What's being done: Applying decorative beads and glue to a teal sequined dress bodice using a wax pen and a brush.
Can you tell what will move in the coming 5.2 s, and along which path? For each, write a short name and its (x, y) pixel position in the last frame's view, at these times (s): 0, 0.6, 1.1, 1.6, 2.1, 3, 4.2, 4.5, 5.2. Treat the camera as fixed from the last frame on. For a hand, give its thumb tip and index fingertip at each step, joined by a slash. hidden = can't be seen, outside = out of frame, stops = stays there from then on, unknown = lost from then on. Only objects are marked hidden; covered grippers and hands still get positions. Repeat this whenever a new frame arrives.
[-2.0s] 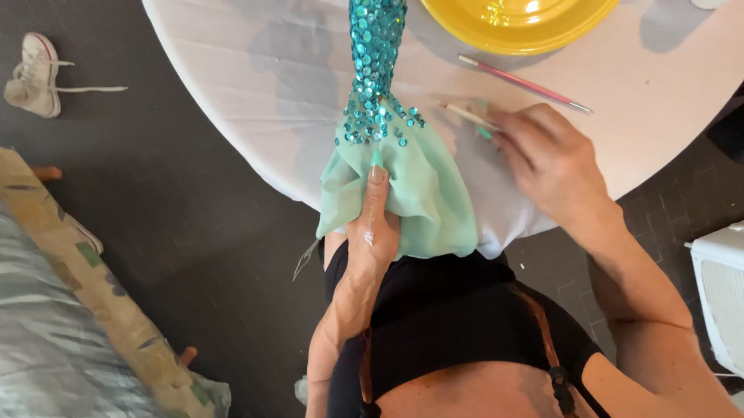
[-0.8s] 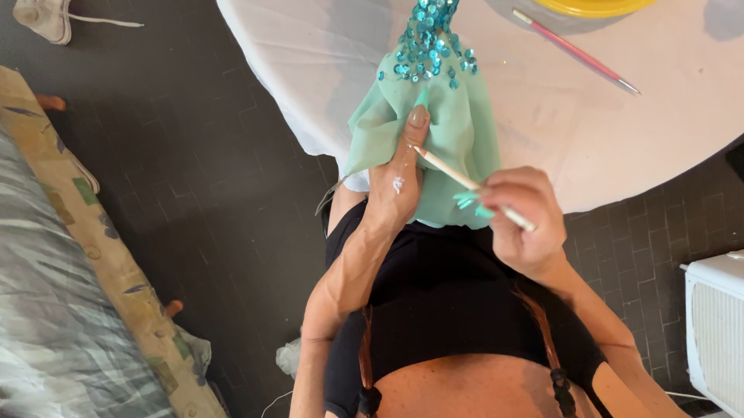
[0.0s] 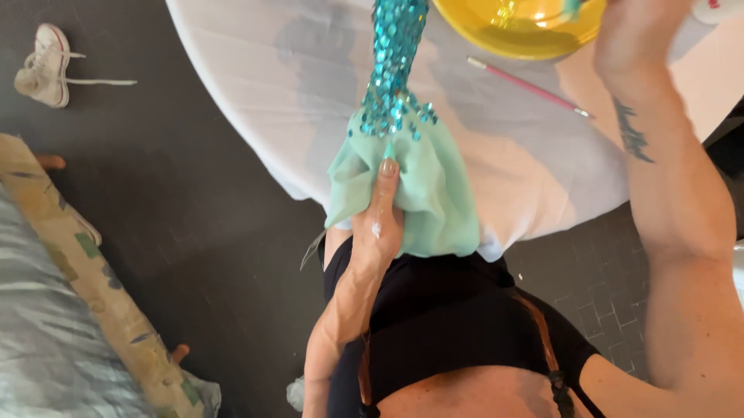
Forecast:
white wax pen: (500, 94) outside outside (548, 64) (487, 93) (496, 89) outside outside (507, 81)
right hand: outside outside outside (536, 54)/(525, 51) (478, 94)/(465, 84) (485, 89)/(475, 82) outside outside (491, 78)/(496, 72)

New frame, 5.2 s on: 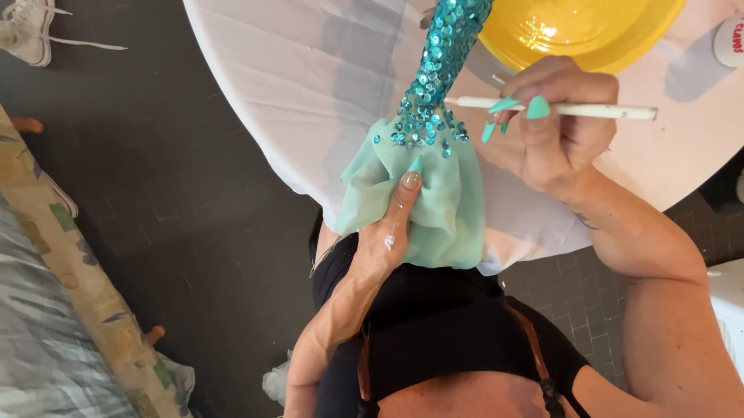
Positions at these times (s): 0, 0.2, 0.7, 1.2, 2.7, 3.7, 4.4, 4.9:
white wax pen: (551, 108) (543, 112) (541, 119) (550, 119) (558, 124) (564, 127) (571, 123) (538, 140)
right hand: (535, 102)/(540, 96) (529, 105)/(528, 97) (524, 116)/(528, 102) (539, 117)/(538, 101) (545, 124)/(553, 107) (553, 131)/(554, 112) (563, 122)/(570, 108) (525, 143)/(518, 128)

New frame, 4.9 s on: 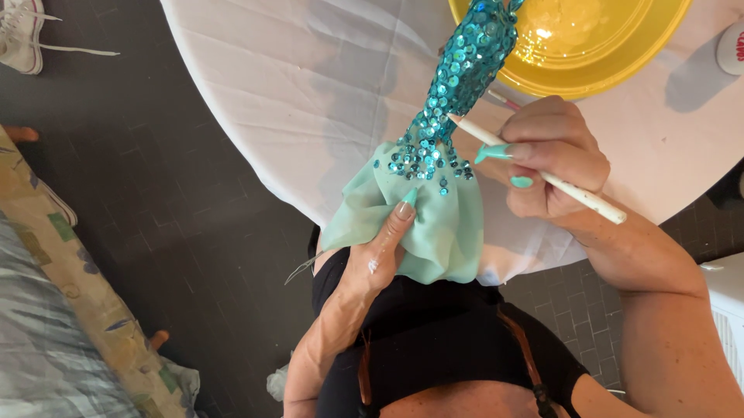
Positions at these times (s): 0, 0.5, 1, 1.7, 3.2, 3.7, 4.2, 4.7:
white wax pen: (535, 166) (528, 166) (561, 158) (580, 20) (540, 132) (551, 134) (545, 133) (571, 129)
right hand: (521, 171)/(514, 152) (516, 168)/(509, 148) (544, 158)/(550, 139) outside/(592, 15) (527, 131)/(524, 115) (538, 130)/(539, 116) (530, 130)/(514, 121) (559, 126)/(561, 114)

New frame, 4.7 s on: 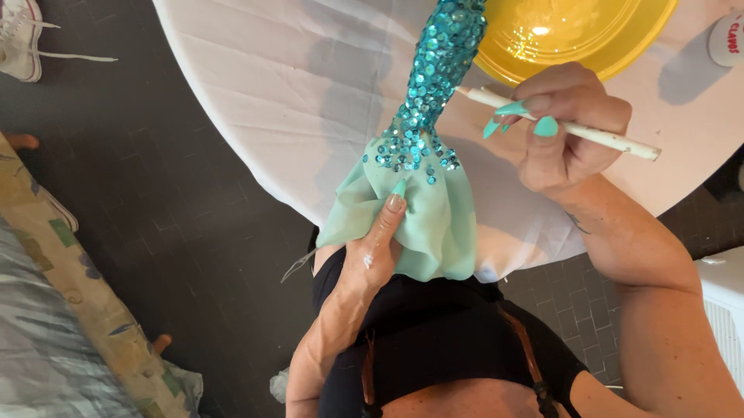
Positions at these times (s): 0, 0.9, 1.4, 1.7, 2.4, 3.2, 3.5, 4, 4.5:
white wax pen: (558, 122) (540, 127) (526, 128) (528, 126) (629, 60) (604, 76) (601, 76) (589, 87) (571, 18)
left hand: (399, 194)/(405, 160) (397, 194)/(399, 159) (396, 194)/(399, 163) (397, 195)/(397, 161) (398, 195)/(403, 162) (395, 197)/(390, 162) (396, 194)/(400, 162) stops
right hand: (547, 119)/(549, 107) (529, 125)/(514, 119) (516, 126)/(498, 121) (522, 130)/(515, 117) (625, 54)/(627, 42) (601, 73)/(597, 63) (595, 75)/(597, 62) (580, 84)/(582, 70) (574, 2)/(569, 21)

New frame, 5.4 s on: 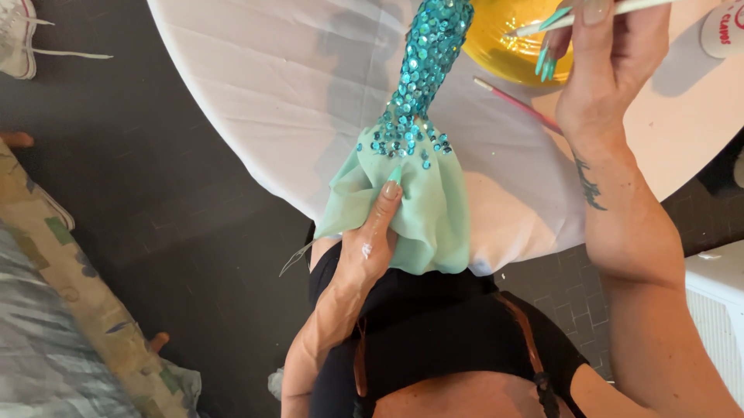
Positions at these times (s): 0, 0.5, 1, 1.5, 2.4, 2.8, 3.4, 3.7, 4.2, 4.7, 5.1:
white wax pen: (593, 14) (554, 91) (498, 124) (494, 121) (541, 105) (633, 24) (618, 47) (608, 49) (598, 51) (592, 61) (594, 49)
left hand: (394, 181)/(403, 155) (395, 181)/(404, 154) (394, 183)/(399, 152) (395, 180)/(406, 149) (395, 181)/(402, 152) (392, 186)/(388, 157) (394, 184)/(399, 154) (396, 184)/(402, 156) (399, 185)/(399, 156) (400, 187)/(404, 157) (400, 187)/(406, 156)
right hand: (596, 0)/outside (538, 82)/(538, 76) (487, 126)/(477, 107) (486, 122)/(476, 106) (537, 95)/(530, 87) (617, 34)/(623, 17) (600, 46)/(605, 37) (591, 51)/(598, 40) (593, 49)/(582, 34) (589, 51)/(574, 46) (593, 43)/(583, 44)

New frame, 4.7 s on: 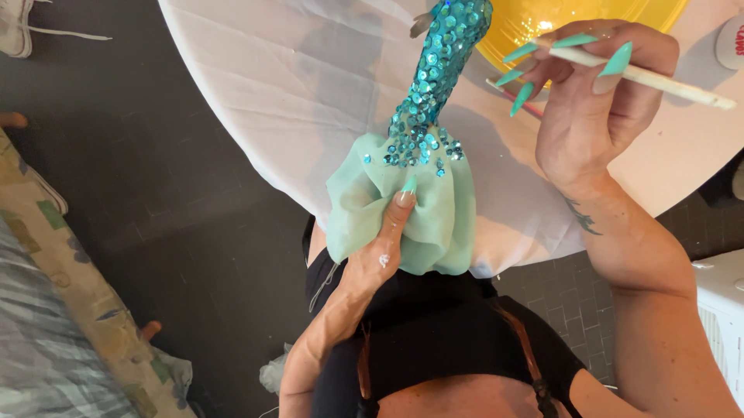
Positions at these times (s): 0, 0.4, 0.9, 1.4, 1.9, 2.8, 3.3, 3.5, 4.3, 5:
white wax pen: (628, 72) (634, 59) (505, 95) (464, 162) stops
thin pink brush: (527, 106) (527, 106) (540, 118) (552, 129) (581, 135) (505, 302) (502, 300) (525, 278) (529, 207) (508, 215)
left hand: (407, 189)/(412, 158) (407, 189)/(414, 157) (402, 195)/(404, 161) (405, 194)/(405, 155) (406, 193)/(404, 150) (412, 190)/(396, 146) (413, 188)/(409, 155) (413, 192)/(399, 152) (418, 183)/(393, 161) (425, 192)/(400, 173)
right hand: (614, 58)/(597, 52) (620, 50)/(607, 51) (531, 121)/(535, 115) (570, 136)/(584, 121) (580, 136)/(572, 125) (458, 293)/(450, 271) (453, 291)/(446, 273) (497, 273)/(474, 262) (487, 173)/(499, 175) (461, 176)/(461, 174)

